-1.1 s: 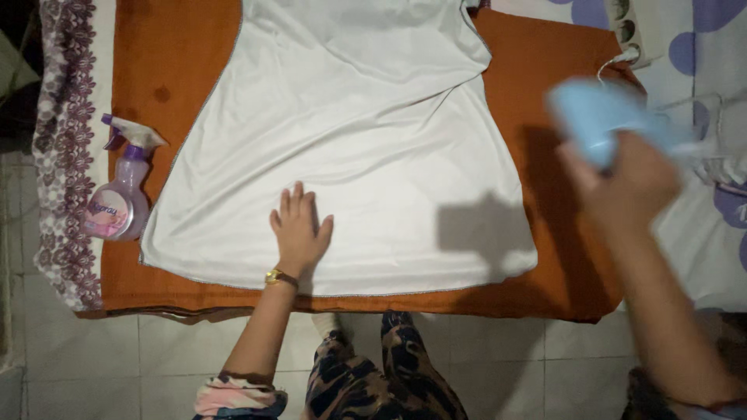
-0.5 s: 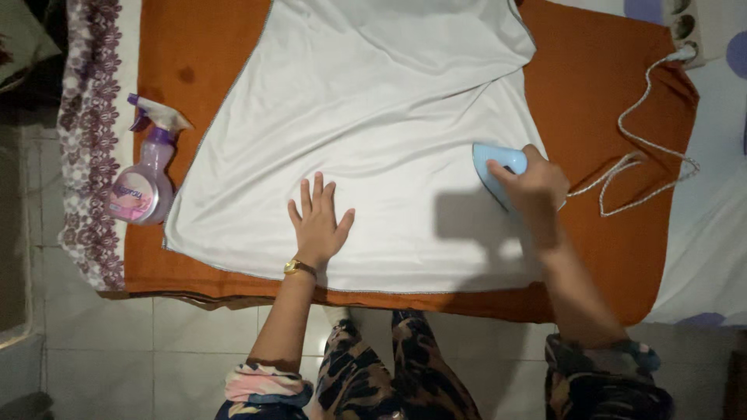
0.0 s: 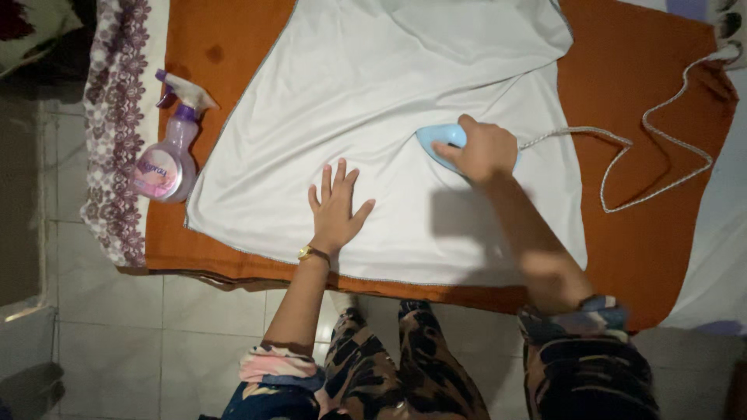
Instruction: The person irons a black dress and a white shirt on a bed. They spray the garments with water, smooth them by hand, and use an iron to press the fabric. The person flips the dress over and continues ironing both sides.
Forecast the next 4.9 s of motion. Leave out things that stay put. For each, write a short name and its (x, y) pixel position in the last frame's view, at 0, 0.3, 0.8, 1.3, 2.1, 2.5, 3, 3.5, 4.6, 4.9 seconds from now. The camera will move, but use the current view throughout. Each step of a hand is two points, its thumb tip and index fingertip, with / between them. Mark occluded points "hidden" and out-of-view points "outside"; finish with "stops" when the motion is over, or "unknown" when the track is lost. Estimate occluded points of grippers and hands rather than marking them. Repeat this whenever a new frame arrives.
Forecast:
light blue iron: (458, 149) (436, 249) (429, 268) (467, 225) (549, 249) (571, 176) (571, 250) (392, 198) (318, 173) (244, 212)
left hand: (372, 205)/(355, 172) (373, 199)/(360, 172) (381, 204)/(381, 186) (405, 201)/(410, 173) (445, 241)/(440, 209) (449, 238)/(442, 200) (429, 238)/(425, 199) (222, 231)/(167, 223) (203, 234)/(188, 235) (210, 239)/(191, 234)
right hand: (434, 151)/(460, 137) (417, 255)/(432, 235) (409, 283)/(427, 269) (439, 237)/(463, 230) (533, 252)/(560, 251) (552, 159)/(583, 164) (548, 250)/(578, 242) (372, 190)/(399, 180) (288, 171)/(324, 163) (218, 222)/(253, 197)

